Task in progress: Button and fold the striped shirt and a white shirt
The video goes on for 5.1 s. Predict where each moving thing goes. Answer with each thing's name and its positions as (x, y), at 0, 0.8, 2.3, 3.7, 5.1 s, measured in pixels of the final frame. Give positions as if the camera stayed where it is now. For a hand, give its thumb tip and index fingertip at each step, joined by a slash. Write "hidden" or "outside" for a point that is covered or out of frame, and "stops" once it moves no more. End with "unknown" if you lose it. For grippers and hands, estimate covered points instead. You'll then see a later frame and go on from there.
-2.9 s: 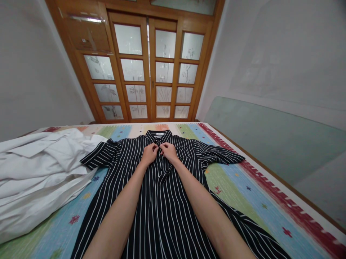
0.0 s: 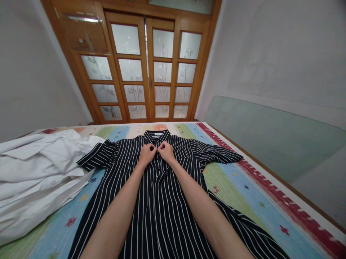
left hand: (155, 147)/(156, 150) (155, 149)/(155, 152) (152, 150)/(155, 150) (156, 161)/(156, 161) (155, 160)/(156, 161)
right hand: (159, 149)/(160, 149) (160, 150)/(161, 149) (158, 149)/(157, 149) (158, 157)/(158, 155) (161, 159)/(158, 156)

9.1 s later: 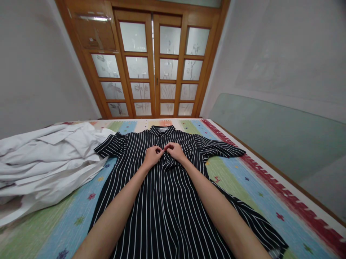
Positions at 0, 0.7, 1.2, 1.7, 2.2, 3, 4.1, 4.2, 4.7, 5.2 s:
left hand: (163, 151)/(163, 153) (161, 150)/(161, 152) (160, 150)/(161, 152) (161, 150)/(161, 151) (160, 150)/(162, 149) (156, 153)/(160, 151) (162, 147)/(162, 142) (162, 146)/(161, 141) (160, 140)/(160, 136) (159, 137)/(159, 135)
right hand: (167, 150)/(163, 150) (165, 151)/(164, 150) (165, 152)/(163, 150) (164, 152)/(162, 151) (165, 152)/(163, 151) (167, 149)/(163, 146) (162, 140)/(163, 136) (162, 140)/(163, 136) (163, 137)/(163, 133) (164, 137)/(163, 134)

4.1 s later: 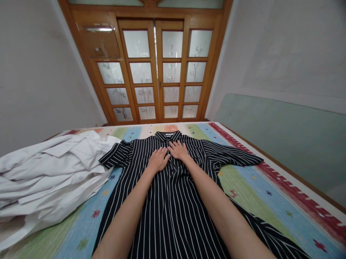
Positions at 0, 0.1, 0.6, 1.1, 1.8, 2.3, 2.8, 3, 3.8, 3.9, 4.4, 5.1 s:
black shirt with white stripes: (170, 189) (170, 188) (169, 186) (170, 186) (170, 189) (170, 189) (170, 186) (169, 186) (169, 182) (169, 181) (170, 183) (172, 188)
left hand: (169, 155)/(168, 149) (169, 154)/(168, 148) (166, 147)/(166, 143) (165, 143)/(165, 141) (154, 152)/(149, 147) (153, 151)/(148, 147) (153, 147)/(150, 143) (154, 145)/(150, 142) (154, 140)/(151, 137) (154, 140)/(151, 137) (156, 144)/(148, 138) (160, 164)/(152, 153)
right hand: (168, 147)/(169, 142) (168, 146)/(169, 142) (169, 143)/(169, 139) (170, 144)/(169, 140) (178, 150)/(183, 145) unknown

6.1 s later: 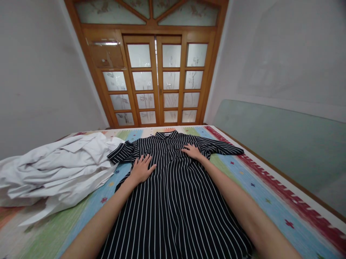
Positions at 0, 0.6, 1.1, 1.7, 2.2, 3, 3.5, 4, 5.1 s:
black shirt with white stripes: (169, 181) (170, 188) (172, 189) (172, 187) (172, 189) stops
left hand: (155, 164)/(152, 157) (150, 181)/(148, 170) (135, 190)/(132, 180) (120, 193)/(113, 201) (121, 193)/(114, 200) (118, 212)/(114, 206) unknown
right hand: (181, 150)/(183, 146) (169, 218)/(178, 213) (182, 234)/(187, 239) (233, 195)/(238, 197) (243, 205)/(243, 203) (249, 221)/(254, 219) (265, 207)/(278, 216) (277, 258)/(261, 229) (188, 249)/(197, 249)

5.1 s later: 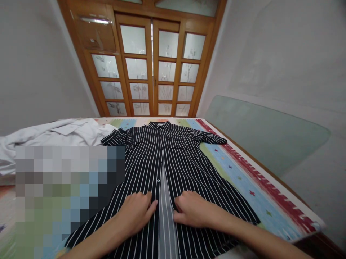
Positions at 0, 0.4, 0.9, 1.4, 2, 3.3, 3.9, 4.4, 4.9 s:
left hand: (156, 200)/(148, 209) (157, 203)/(151, 209) (161, 206)/(155, 209) (161, 207)/(155, 213) (164, 194)/(155, 206) (129, 254)/(132, 239) (98, 196)/(100, 185) (141, 171)/(141, 169) (159, 148)/(161, 150)
right hand: (174, 214)/(181, 214) (176, 208)/(180, 212) (174, 219)/(178, 217) (178, 246)/(170, 230) outside/(162, 255) outside/(171, 251) (185, 213)/(187, 220) (168, 170)/(172, 175) (162, 149)/(163, 151)

